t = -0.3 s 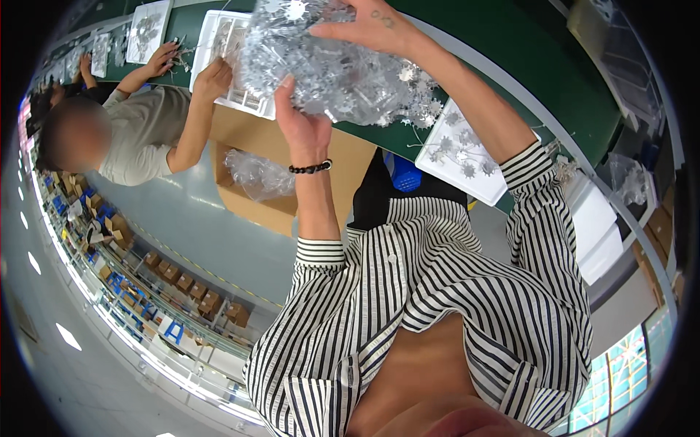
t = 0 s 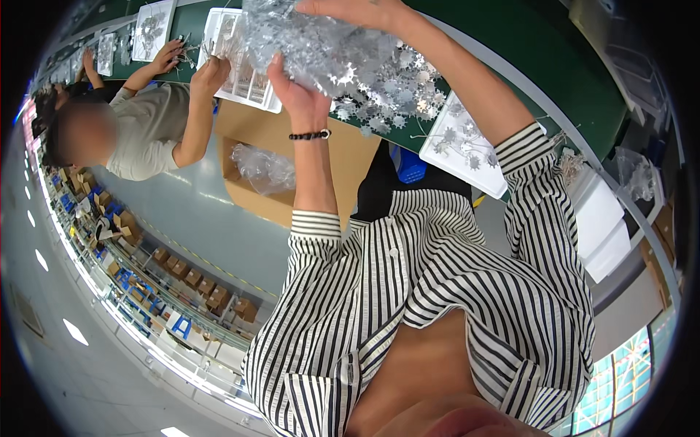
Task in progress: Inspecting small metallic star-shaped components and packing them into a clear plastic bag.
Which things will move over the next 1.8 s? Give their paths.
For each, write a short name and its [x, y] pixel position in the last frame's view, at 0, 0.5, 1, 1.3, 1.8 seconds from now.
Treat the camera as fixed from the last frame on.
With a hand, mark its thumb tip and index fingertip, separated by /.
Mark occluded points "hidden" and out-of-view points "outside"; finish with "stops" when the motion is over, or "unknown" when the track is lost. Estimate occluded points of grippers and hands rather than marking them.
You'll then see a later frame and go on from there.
clear plastic bag of silver stars: [315, 46] [321, 47] [345, 29] [393, 16] [465, 13]
left hand: [279, 58]/[293, 35] [291, 70]/[304, 51] [299, 33]/[320, 14] [342, 16]/[365, 6] [398, 2]/outside
right hand: [309, 27]/outside [313, 33]/outside [360, 15]/[355, 8] outside outside

